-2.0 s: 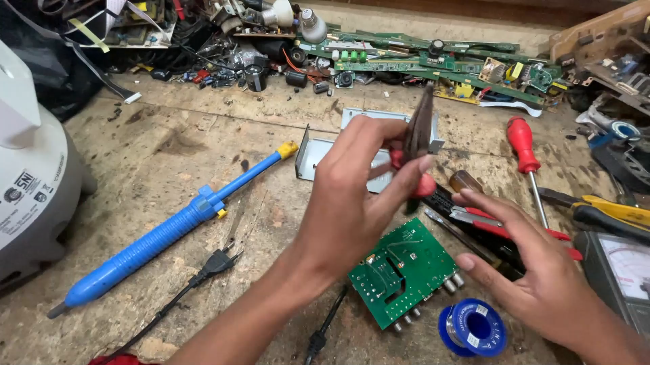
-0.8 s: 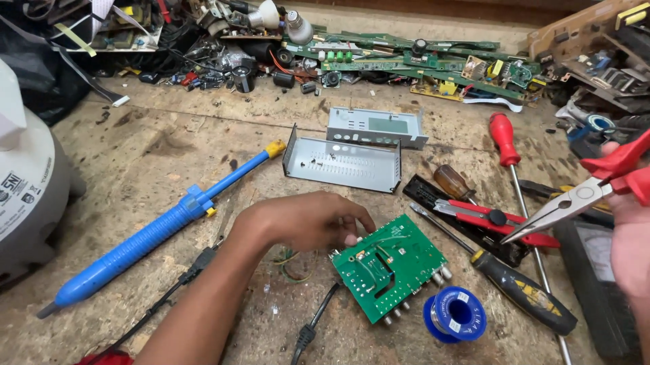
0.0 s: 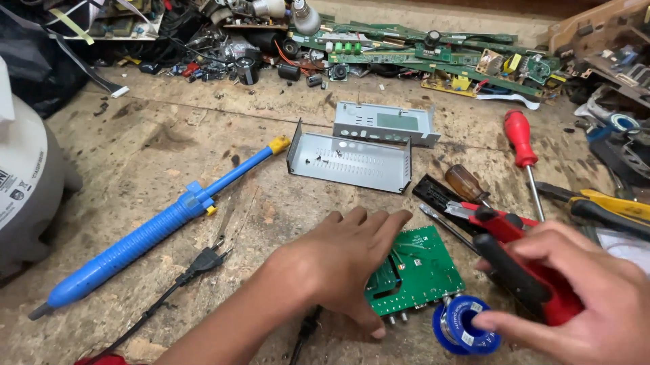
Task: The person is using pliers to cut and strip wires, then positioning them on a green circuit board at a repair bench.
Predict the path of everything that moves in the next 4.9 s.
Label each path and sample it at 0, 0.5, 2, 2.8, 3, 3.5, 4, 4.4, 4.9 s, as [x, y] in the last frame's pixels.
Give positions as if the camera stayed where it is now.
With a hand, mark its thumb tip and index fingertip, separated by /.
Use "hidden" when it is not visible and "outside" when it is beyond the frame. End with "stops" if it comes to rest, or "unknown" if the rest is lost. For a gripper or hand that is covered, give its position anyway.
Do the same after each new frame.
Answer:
red and black needle-nose pliers: [513, 259] [489, 277] [485, 207] [484, 207] [492, 211] [506, 210] [511, 223] [511, 226] [516, 223]
green circuit board: [408, 272] [402, 268] [413, 317] stops
blue solder spool: [466, 325] [472, 319] [496, 298] stops
short yellow-green jumper wire: [408, 246] [408, 246] [408, 246] [408, 246] [408, 246] [408, 246] [432, 301] [426, 300] [426, 300]
left hand: [381, 342]/[406, 208] [372, 336]/[411, 199] [416, 195]/[417, 188] [473, 241]/[459, 215] [487, 247]/[463, 221] [462, 248]/[443, 240] [413, 295]/[420, 295] [411, 281]/[416, 296] [403, 276]/[415, 294]
right hand: [482, 321]/[500, 262] [469, 348]/[473, 278] [513, 172]/[524, 143] [514, 168]/[526, 155] [522, 169]/[538, 162] [522, 169]/[543, 153] [530, 193]/[548, 183] [561, 194]/[565, 189] [577, 176]/[568, 183]

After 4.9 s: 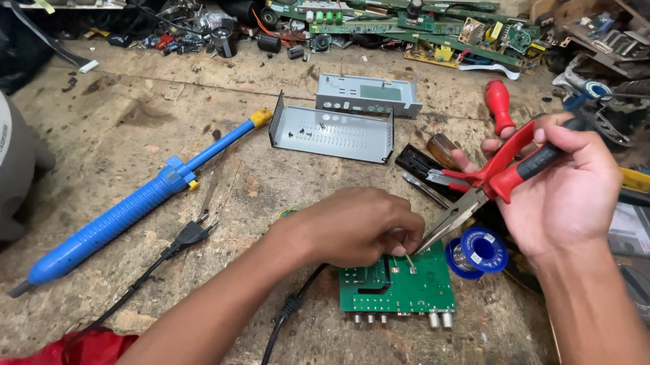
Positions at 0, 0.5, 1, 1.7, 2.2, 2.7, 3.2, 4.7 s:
red and black needle-nose pliers: [493, 182] [493, 184] [569, 199] [493, 204] [483, 207] [476, 216] [495, 198] [494, 220]
left hand: [386, 240]/[398, 255] [386, 237]/[400, 255] [374, 239]/[396, 255] [367, 247]/[387, 258] [377, 244]/[388, 256] [375, 243]/[387, 252] [467, 252]/[486, 173] [483, 254]/[522, 179]
right hand: [549, 133]/[541, 140] [548, 132]/[542, 137] [636, 136]/[607, 129] [576, 172]/[541, 150] [538, 175]/[529, 149] [516, 191]/[523, 145] [477, 199]/[495, 158] [509, 240]/[588, 161]

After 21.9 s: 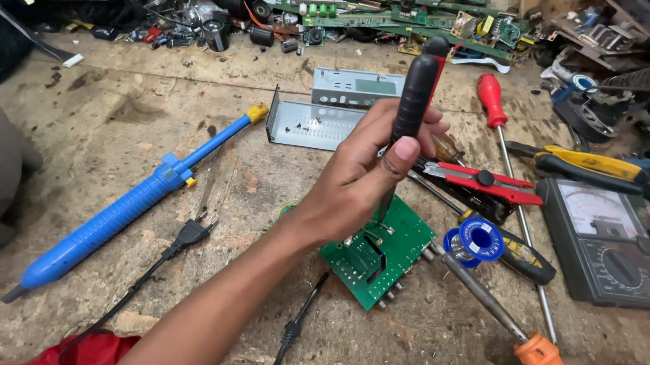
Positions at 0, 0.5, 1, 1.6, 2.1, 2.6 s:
red and black needle-nose pliers: [404, 137] [367, 100] [311, 98] [317, 113] [310, 110] [325, 124]
orange-handled soldering iron: hidden hidden [635, 304] hidden outside outside
left hand: [411, 146]/[438, 153] [385, 112]/[373, 73] [330, 105]/[318, 74] [336, 120]/[321, 92] [326, 122]/[315, 94] [338, 136]/[325, 113]

